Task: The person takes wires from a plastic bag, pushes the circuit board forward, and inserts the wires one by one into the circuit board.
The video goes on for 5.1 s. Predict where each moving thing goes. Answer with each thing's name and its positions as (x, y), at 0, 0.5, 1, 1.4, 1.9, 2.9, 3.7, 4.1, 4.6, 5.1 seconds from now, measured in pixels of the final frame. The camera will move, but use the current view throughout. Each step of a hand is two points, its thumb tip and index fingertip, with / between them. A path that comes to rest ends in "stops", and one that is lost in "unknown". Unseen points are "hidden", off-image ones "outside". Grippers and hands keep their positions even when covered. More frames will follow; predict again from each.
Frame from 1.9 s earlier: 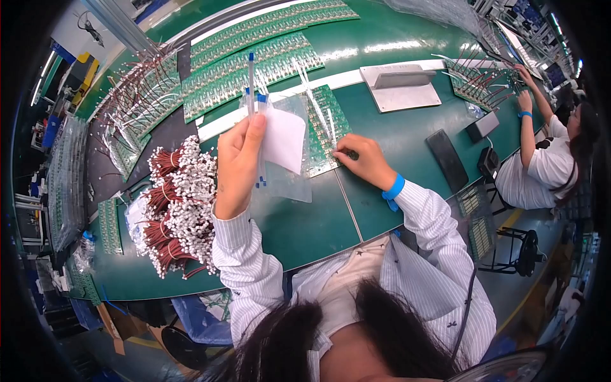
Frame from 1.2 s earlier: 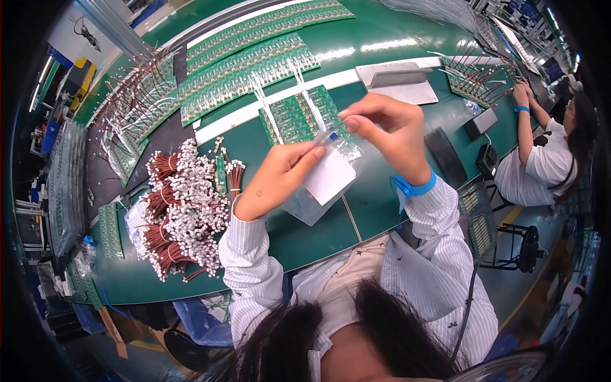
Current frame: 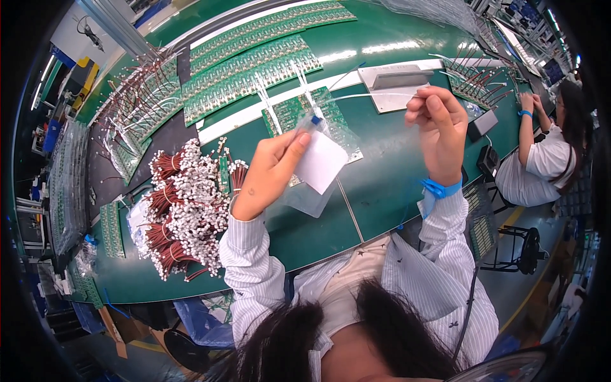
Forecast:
clear plastic bag of ribbon cables with white label: (317, 167) (307, 159) (298, 158) (283, 151) (283, 152) (262, 152) (227, 154) (223, 153) (203, 157) (206, 160)
green circuit board panel with white ribbon cables: (307, 124) (307, 124) (307, 124) (307, 124) (307, 124) (307, 124) (306, 137) (308, 137) (302, 141) (310, 140)
white flat ribbon cable: (368, 95) (328, 126) (341, 127) (362, 120) (342, 134) (334, 137) (326, 138) (326, 138) (326, 138) hidden
left hand: (309, 140)/(311, 151) (292, 126)/(307, 134) (287, 128)/(302, 135) (260, 123)/(280, 124) (261, 122)/(280, 125) (237, 116)/(265, 118) (196, 125)/(225, 117) (193, 124)/(224, 119) (167, 133)/(199, 122) (166, 135)/(202, 122)
right hand: (434, 101)/(418, 90) (360, 137)/(349, 125) (353, 151)/(348, 151) (354, 148)/(352, 148) (343, 162)/(346, 161) (344, 165)/(343, 161) (354, 173)/(349, 169) (371, 148)/(363, 138) (362, 154)/(357, 144) (295, 210)/(291, 192)

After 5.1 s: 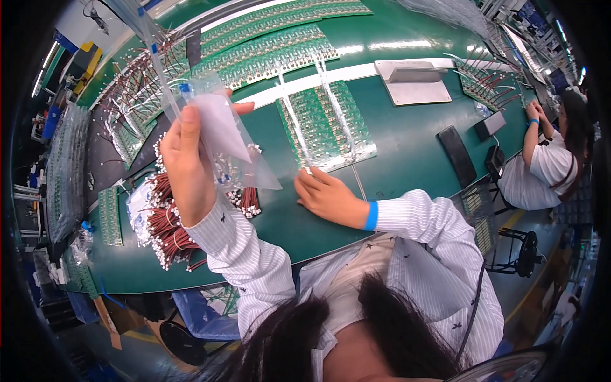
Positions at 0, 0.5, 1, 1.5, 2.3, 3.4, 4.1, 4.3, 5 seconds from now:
clear plastic bag of ribbon cables with white label: (226, 137) (246, 145) (291, 228) (295, 247) (356, 237) (333, 222) (292, 229) (270, 237) (265, 235)
banded bundle of red and black wires with white connectors: (249, 187) (249, 187) (249, 187) (249, 187) (249, 187) (249, 187) (221, 192) (207, 196) (292, 200)
left hand: (185, 105)/(223, 97) (209, 114)/(248, 110) (269, 209)/(289, 200) (277, 234)/(294, 226) (346, 226)/(352, 219) (272, 217)/(282, 196) (227, 195)/(228, 194) (209, 200)/(224, 190) (299, 197)/(300, 192)
right hand: (306, 198)/(304, 180) (407, 159)/(406, 148) (368, 181)/(365, 158) (364, 154)/(367, 131) (361, 208)/(340, 199) (345, 206)/(344, 207) (301, 218)/(305, 220) (289, 218)/(284, 208) (390, 155)/(386, 137)

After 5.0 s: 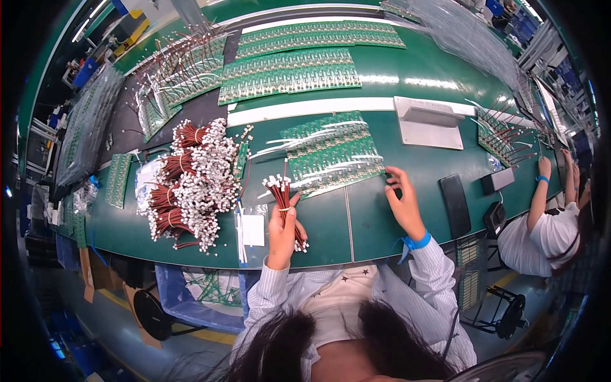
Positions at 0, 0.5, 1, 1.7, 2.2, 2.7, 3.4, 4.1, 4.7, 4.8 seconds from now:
clear plastic bag of ribbon cables with white label: (252, 235) (249, 230) (253, 195) (258, 188) stops
green circuit board panel with white ribbon cables: (333, 153) (344, 156) (343, 157) (349, 157) stops
banded bundle of red and black wires with white connectors: (284, 209) (264, 237) (271, 188) (274, 195) (373, 169) (282, 131) (228, 122) (194, 150) (121, 277) (123, 276)
red and black wire with white connectors: hidden hidden (275, 158) (277, 154) (431, 138) (345, 127) (303, 127) (351, 129) (330, 127) (329, 128)
left hand: (292, 208)/(294, 204) (268, 242)/(254, 221) (280, 189)/(278, 184) (281, 193)/(284, 187) (384, 176)/(388, 170) (306, 121)/(318, 105) (254, 103)/(256, 108) (213, 161)/(243, 158) (141, 344)/(154, 337) (143, 342)/(151, 333)
right hand: (389, 189)/(389, 170) (413, 200)/(411, 195) (381, 219)/(380, 216) (437, 230)/(431, 229) (460, 124)/(437, 123) (420, 118)/(392, 120) (347, 133)/(340, 133) (331, 144)/(330, 141) (316, 144)/(315, 142) (316, 145)/(316, 144)

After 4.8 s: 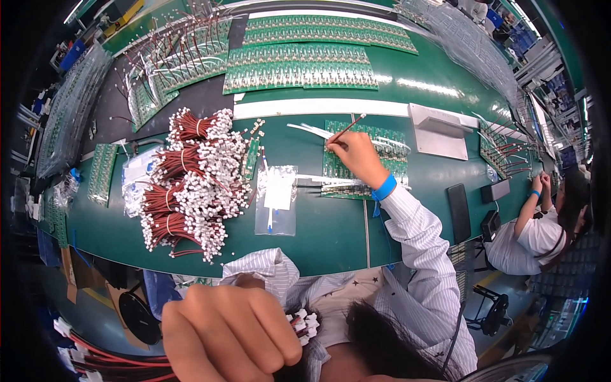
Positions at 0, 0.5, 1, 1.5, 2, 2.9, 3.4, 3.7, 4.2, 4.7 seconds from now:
banded bundle of red and black wires with white connectors: (177, 363) (177, 321) (205, 255) (350, 163) (385, 159) (368, 151) (378, 172) (374, 166) (368, 174) (308, 118)
red and black wire with white connectors: (346, 130) (340, 143) (330, 137) hidden hidden hidden (345, 139) stops
red and black wire with white connectors: hidden hidden hidden hidden (418, 144) (443, 150) (439, 191) (441, 170) (447, 175) (334, 46)
red and black wire with white connectors: hidden hidden hidden hidden hidden hidden (454, 153) (462, 155) (464, 166) (379, 117)
left hand: outside (185, 368)/(243, 359) (197, 280)/(269, 285) (345, 150)/(375, 142) (399, 158)/(399, 146) (379, 148)/(382, 135) (401, 187)/(398, 174) (398, 179)/(398, 163) (389, 192)/(388, 170) (305, 99)/(324, 105)
right hand: (332, 146)/(331, 145) (333, 148)/(333, 147) (334, 151)/(332, 147) (344, 150)/(346, 142) (433, 146)/(432, 144) (508, 166)/(493, 158) (491, 145)/(467, 119) (514, 155)/(492, 144) (524, 170)/(509, 153) (436, 136)/(429, 124)

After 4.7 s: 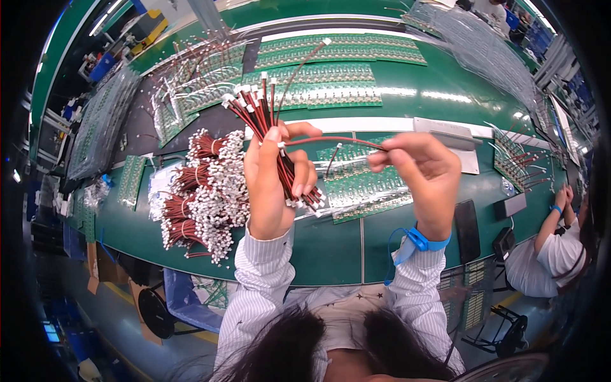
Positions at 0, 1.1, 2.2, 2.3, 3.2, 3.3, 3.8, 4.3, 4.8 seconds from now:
banded bundle of red and black wires with white connectors: (273, 145) (229, 150) (233, 150) (228, 151) (278, 140) (280, 151) (319, 163) (262, 165) (307, 172)
red and black wire with white connectors: (291, 78) (227, 76) (232, 70) (225, 72) (308, 76) (322, 91) (384, 154) (332, 170) (384, 171)
red and black wire with white connectors: (336, 139) (365, 137) (348, 157) (338, 160) hidden hidden hidden hidden hidden
left hand: (269, 129)/(288, 133) (216, 129)/(232, 131) (220, 131)/(237, 127) (217, 134)/(234, 130) (288, 131)/(297, 136) (287, 145)/(300, 151) (334, 165)/(348, 167) (263, 153)/(278, 146) (319, 170)/(324, 157)
right hand: (400, 152)/(394, 140) (348, 161)/(346, 156) (344, 171)/(342, 169) (342, 173)/(340, 170) (345, 172)/(347, 168) (351, 170)/(360, 167) (447, 155)/(431, 152) (374, 200)/(367, 196) (439, 171)/(441, 161)

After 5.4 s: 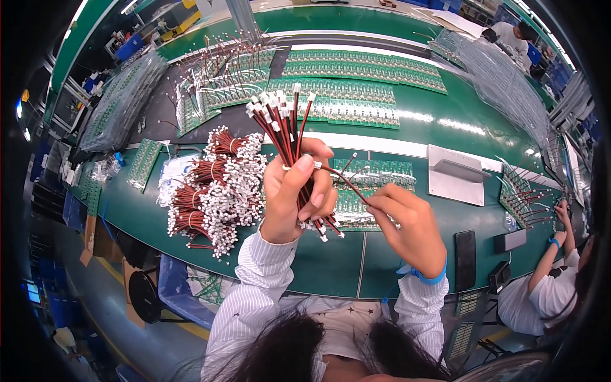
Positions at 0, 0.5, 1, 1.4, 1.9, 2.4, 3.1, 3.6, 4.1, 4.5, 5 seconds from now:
banded bundle of red and black wires with white connectors: (296, 166) (296, 166) (276, 155) (275, 155) (274, 156) (274, 156) (270, 151) (288, 154) (330, 174) (327, 182) (319, 182)
red and black wire with white connectors: (349, 184) (349, 191) (382, 167) (370, 171) (367, 174) (360, 182) hidden hidden hidden hidden hidden
left hand: (303, 158)/(327, 154) (320, 161)/(339, 153) (293, 145)/(312, 134) (291, 144)/(312, 137) unknown
right hand: (376, 211)/(374, 202) (373, 218)/(371, 208) (369, 182)/(367, 179) (361, 185)/(361, 182) (359, 183)/(358, 181) (358, 183)/(356, 183) (344, 181)/(345, 182) (338, 179)/(342, 172) (389, 177)/(387, 180) (380, 190)/(384, 189) (389, 191)/(388, 193)

